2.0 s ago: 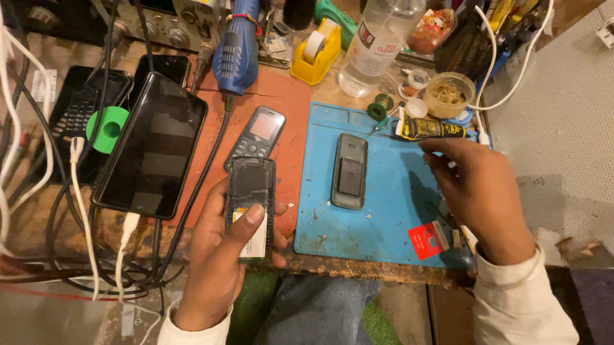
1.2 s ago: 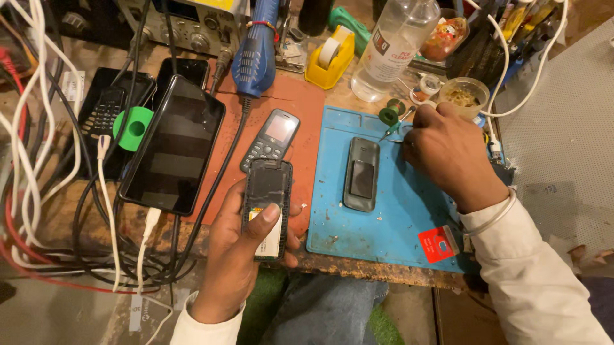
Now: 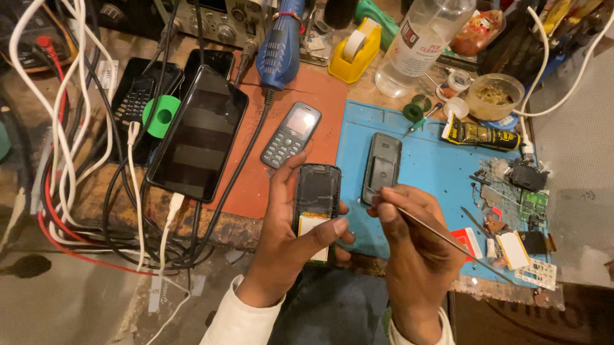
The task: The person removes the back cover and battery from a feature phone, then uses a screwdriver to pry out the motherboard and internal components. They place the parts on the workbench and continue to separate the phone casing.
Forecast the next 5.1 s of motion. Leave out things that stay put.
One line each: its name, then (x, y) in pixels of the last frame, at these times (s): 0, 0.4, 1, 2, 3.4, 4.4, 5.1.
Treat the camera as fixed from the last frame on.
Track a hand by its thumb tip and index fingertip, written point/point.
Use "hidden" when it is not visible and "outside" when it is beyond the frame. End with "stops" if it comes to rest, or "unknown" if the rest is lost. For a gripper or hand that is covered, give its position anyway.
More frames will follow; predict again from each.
black plastic phone housing frame: (317, 211) (315, 214) (311, 220) (311, 225) (304, 217) (312, 222) (331, 212)
green phone motherboard with black top: (315, 216) (313, 218) (304, 226) (296, 226) (276, 225) (279, 228) (291, 217)
long metal tweezers: (443, 237) (419, 227) (388, 196) (382, 230) (397, 263) (407, 208) (403, 205)
small round silver speaker magnet: hidden hidden hidden hidden (297, 183) (310, 189) (328, 179)
left hand: (339, 220)/(306, 150) (341, 226)/(306, 158) (327, 236)/(311, 162) (310, 235)/(307, 160) (268, 220)/(291, 154) (266, 224)/(306, 159) (262, 198)/(304, 170)
right hand: (387, 210)/(388, 193) (369, 203)/(380, 191) (363, 199)/(363, 190) (346, 229)/(349, 218) (359, 261)/(358, 247) (352, 195)/(361, 184) (348, 225)/(378, 244)

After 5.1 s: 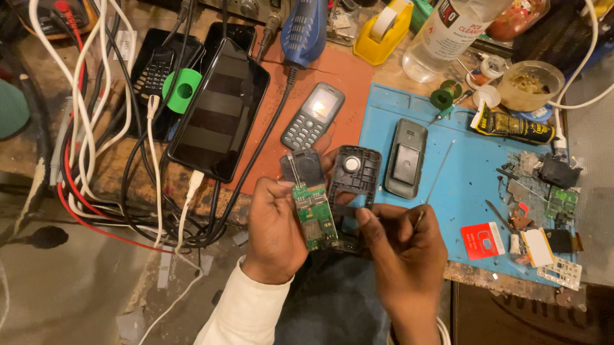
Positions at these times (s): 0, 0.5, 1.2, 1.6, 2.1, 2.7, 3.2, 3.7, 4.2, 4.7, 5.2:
black plastic phone housing frame: (352, 198) (386, 189) (385, 199) (378, 194) (390, 188) (374, 212) (354, 235) (356, 260) (359, 269) (353, 282) (352, 286)
green phone motherboard with black top: (311, 201) (316, 188) (313, 164) (335, 194) (345, 198) (309, 156) stops
long metal tweezers: (430, 195) (467, 205) (463, 204) (439, 197) (457, 196) (473, 230) (530, 271) (469, 290) (495, 300) (485, 282) (466, 269)
small round silver speaker magnet: (351, 164) (397, 157) (396, 166) (395, 168) (393, 172) (390, 176) (361, 202) (366, 229) (368, 252) (366, 264) (364, 270)
left hand: (282, 181)/(326, 154) (289, 161)/(326, 161) (304, 138)/(326, 131) (329, 166)/(353, 152) (343, 175)/(340, 142) (335, 134)/(328, 107) (336, 185)/(382, 168) (342, 213)/(387, 195) (377, 269)/(395, 216) (372, 282)/(394, 231) (367, 287)/(392, 231)
right hand: (369, 213)/(400, 234) (393, 210)/(423, 235) (402, 219)/(421, 237) (397, 210)/(402, 218) (406, 208)/(415, 217) (385, 242)/(412, 253) (482, 270)/(447, 274) (422, 258)/(419, 247) (414, 267)/(421, 258) (422, 278)/(419, 265) (419, 276)/(420, 263)

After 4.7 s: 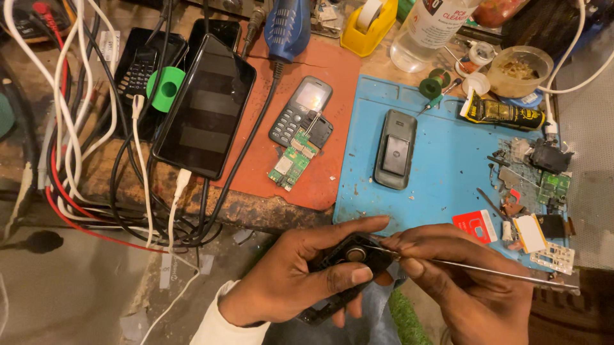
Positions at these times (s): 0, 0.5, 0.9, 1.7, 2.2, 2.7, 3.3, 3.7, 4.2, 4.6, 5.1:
black plastic phone housing frame: (343, 273) (342, 277) (342, 280) (337, 260) (321, 268) (309, 260) (294, 235) (292, 236) (290, 232) (292, 230) (297, 236)
long metal tweezers: (475, 267) (457, 256) (459, 268) hidden hidden hidden (288, 3) (339, 77) (401, 166) (448, 233) (379, 247)
small round silver speaker magnet: (356, 255) (353, 261) (355, 266) (339, 266) hidden hidden (268, 26) hidden hidden hidden hidden
round perforated speaker disc: hidden hidden hidden (330, 249) (331, 237) (314, 223) (291, 201) (291, 201) (288, 199) (290, 196) (295, 204)
left hand: (361, 271)/(384, 221) (357, 276)/(382, 221) (343, 255)/(382, 232) (338, 281)/(363, 226) (339, 266)/(359, 205) (317, 245)/(337, 192) (310, 214)/(320, 183) (308, 213)/(321, 180) (269, 190)/(311, 172) (265, 186)/(310, 165) (271, 192)/(317, 174)
right hand: (413, 267)/(410, 253) (411, 265)/(411, 251) (411, 274)/(411, 262) (403, 286)/(394, 274) (346, 280)/(353, 240) (355, 255)/(360, 236) (270, 37)/(273, 11) outside outside (446, 224)/(431, 212) (346, 234)/(346, 217)

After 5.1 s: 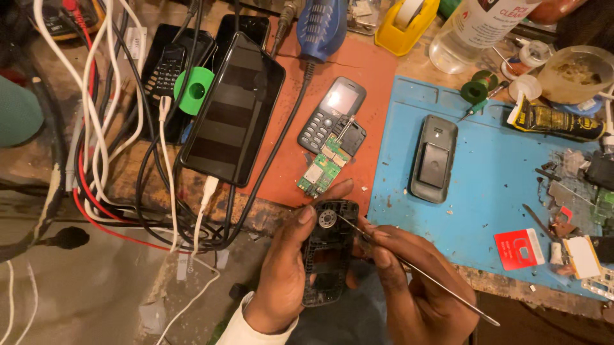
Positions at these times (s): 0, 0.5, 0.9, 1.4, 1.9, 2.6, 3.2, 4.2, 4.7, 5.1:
black plastic phone housing frame: (329, 253) (333, 258) (333, 269) (331, 261) (324, 263) (317, 261) (315, 261) (332, 272) stops
long metal tweezers: (419, 270) (429, 269) (430, 242) (437, 280) (413, 283) (399, 294) (385, 293) (387, 265) (372, 258) (605, 207)
round perforated speaker disc: (327, 218) (331, 225) (338, 236) (332, 226) (331, 221) (324, 218) (326, 214) (347, 223) (357, 227) hidden
left hand: (303, 206)/(350, 185) (309, 212)/(353, 193) (320, 218)/(363, 210) (308, 208)/(351, 188) (305, 207)/(345, 183) (307, 203)/(345, 198) (307, 203)/(347, 197) (334, 209)/(367, 211) (331, 215)/(365, 214) (329, 223)/(359, 203)
right hand: (381, 252)/(381, 234) (386, 252)/(385, 234) (397, 243)/(389, 230) (391, 266)/(391, 248) (371, 267)/(374, 254) (357, 269)/(356, 250) (356, 268)/(358, 250) (385, 257)/(374, 232) (364, 236)/(372, 225) (556, 189)/(601, 174)

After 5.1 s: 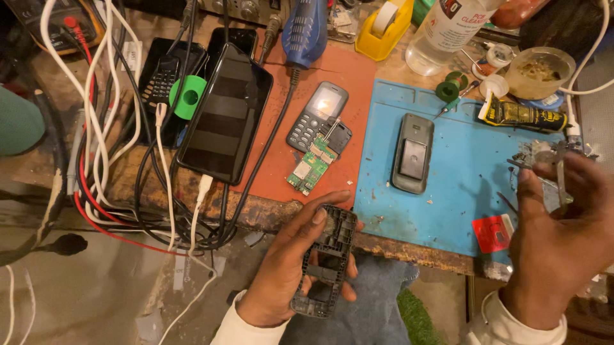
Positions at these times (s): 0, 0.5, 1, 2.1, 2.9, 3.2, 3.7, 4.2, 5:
black plastic phone housing frame: (324, 262) (374, 224) (406, 199) (410, 203) stops
long metal tweezers: (561, 187) (507, 209) (461, 228) (470, 238) stops
left hand: (317, 213)/(345, 195) (351, 196)/(331, 155) (267, 122)/(220, 53) (236, 182)/(209, 152) (269, 186)/(234, 147) (275, 188)/(239, 147) (269, 182)/(230, 141) (277, 187)/(227, 131) (325, 191)/(307, 159)
right hand: (520, 174)/(557, 158) (377, 244)/(386, 210) (409, 211)/(413, 184) (410, 216)/(416, 192) stops

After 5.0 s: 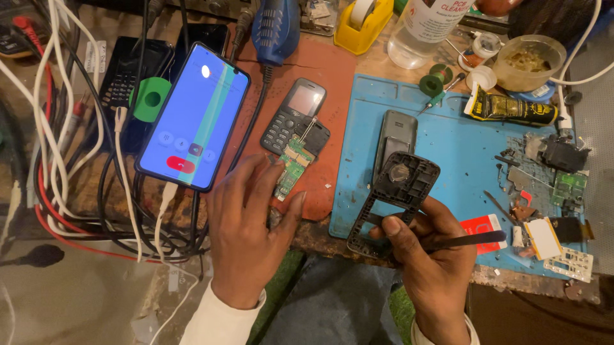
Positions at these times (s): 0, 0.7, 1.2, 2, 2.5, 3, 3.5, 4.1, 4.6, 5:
black plastic phone housing frame: (392, 206) (393, 207) (389, 206) (349, 252) (361, 247) (361, 242) (363, 220) (359, 210) (362, 213) (364, 216)
long metal tweezers: (455, 242) (453, 240) (447, 238) (440, 226) (435, 219) (459, 210) (440, 252) (399, 277) (449, 201) (446, 186)
left hand: (299, 196)/(277, 164) (309, 203)/(292, 175) (358, 250)/(334, 204) (335, 275)/(333, 192) (347, 275)/(340, 208) (351, 273)/(332, 211) (349, 251)/(325, 183) (334, 244)/(312, 173) (336, 244)/(311, 176) (337, 245)/(323, 184)
right hand: (392, 222)/(400, 194) (392, 223)/(401, 196) (389, 225)/(400, 194) (364, 244)/(351, 240) (394, 215)/(377, 216) (414, 206)/(399, 199) (421, 239)/(406, 221) (355, 247)/(360, 237) (460, 216)/(471, 200) (446, 209)/(470, 196)

